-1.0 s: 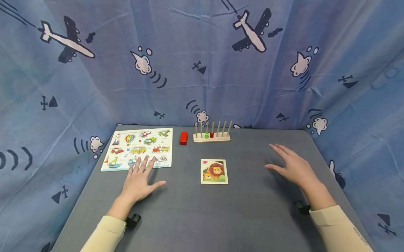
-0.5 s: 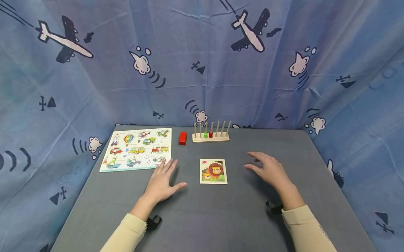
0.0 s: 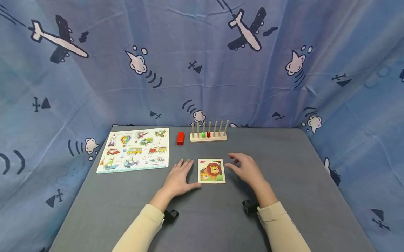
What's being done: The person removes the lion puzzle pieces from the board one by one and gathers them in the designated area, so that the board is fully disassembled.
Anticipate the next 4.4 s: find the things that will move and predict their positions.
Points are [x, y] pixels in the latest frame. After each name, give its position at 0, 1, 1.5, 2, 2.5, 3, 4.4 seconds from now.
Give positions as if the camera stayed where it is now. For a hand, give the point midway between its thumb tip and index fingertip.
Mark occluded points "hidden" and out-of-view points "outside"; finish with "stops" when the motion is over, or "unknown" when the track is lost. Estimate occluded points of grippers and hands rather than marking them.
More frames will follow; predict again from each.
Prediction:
cream puzzle piece with pink patch: [203, 163] [203, 163] [203, 162] [203, 163] [203, 162] [203, 161] [243, 153]
right hand: [233, 159] [209, 163] [208, 162] [208, 163] [208, 163] [208, 161] [248, 149]

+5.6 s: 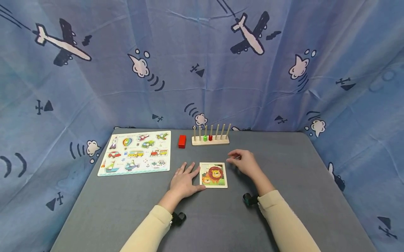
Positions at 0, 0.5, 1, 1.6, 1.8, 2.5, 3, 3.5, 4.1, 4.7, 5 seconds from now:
cream puzzle piece with lion mane: [213, 168] [213, 168] [213, 168] [212, 167] [213, 165] [214, 163] [235, 157] [253, 155] [258, 158] stops
right hand: [235, 157] [221, 163] [214, 168] [214, 168] [216, 166] [220, 161] [241, 155] [260, 152] [264, 155] [261, 150] [252, 151]

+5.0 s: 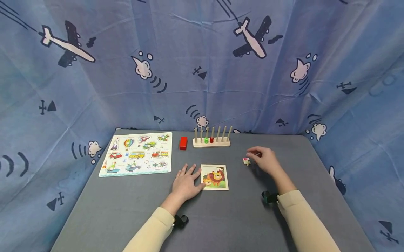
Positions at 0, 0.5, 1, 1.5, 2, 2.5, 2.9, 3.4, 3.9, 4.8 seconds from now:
puzzle piece with mane and leaf: [222, 170] [222, 170] [222, 170] [222, 170] [221, 167] [231, 160] [247, 156] [264, 156] [271, 161] hidden
right hand: [253, 153] [233, 163] [224, 170] [224, 172] [225, 168] [237, 157] [253, 154] [270, 153] [276, 157] [269, 148]

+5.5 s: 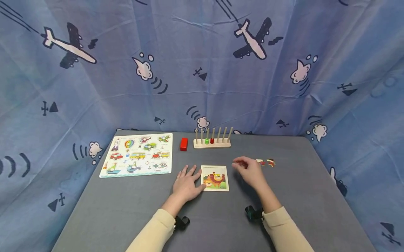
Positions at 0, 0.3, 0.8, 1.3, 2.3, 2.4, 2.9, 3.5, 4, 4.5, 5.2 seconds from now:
puzzle piece with lion cub ears: [208, 178] [208, 178] [208, 178] [208, 177] [213, 173] [218, 172] [240, 168] [249, 173] stops
right hand: [240, 163] [228, 167] [215, 175] [213, 177] [219, 168] [224, 166] [247, 166] [256, 171] [255, 164] [235, 168] [220, 173]

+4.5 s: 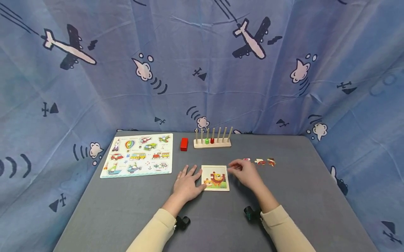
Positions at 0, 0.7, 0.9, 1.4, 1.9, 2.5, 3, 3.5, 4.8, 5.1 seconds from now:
puzzle piece with lion face: [215, 178] [215, 178] [215, 176] [216, 176] [217, 172] [240, 167] [260, 171] stops
right hand: [235, 167] [220, 173] [220, 175] [220, 175] [220, 171] [246, 164] [267, 169] [269, 169] [228, 176] [228, 177]

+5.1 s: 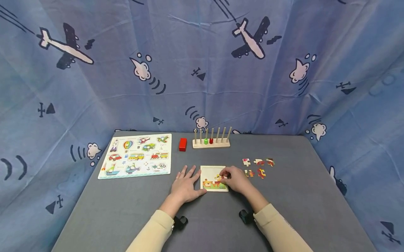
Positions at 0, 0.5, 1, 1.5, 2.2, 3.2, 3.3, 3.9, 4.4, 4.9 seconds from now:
puzzle piece with lion cheek: [220, 178] [220, 177] [230, 170] [262, 169] [271, 173] hidden hidden [272, 173] stops
right hand: [227, 178] [227, 176] [238, 168] [271, 166] [281, 170] [254, 165] [249, 166] [218, 177] [212, 183] [212, 180]

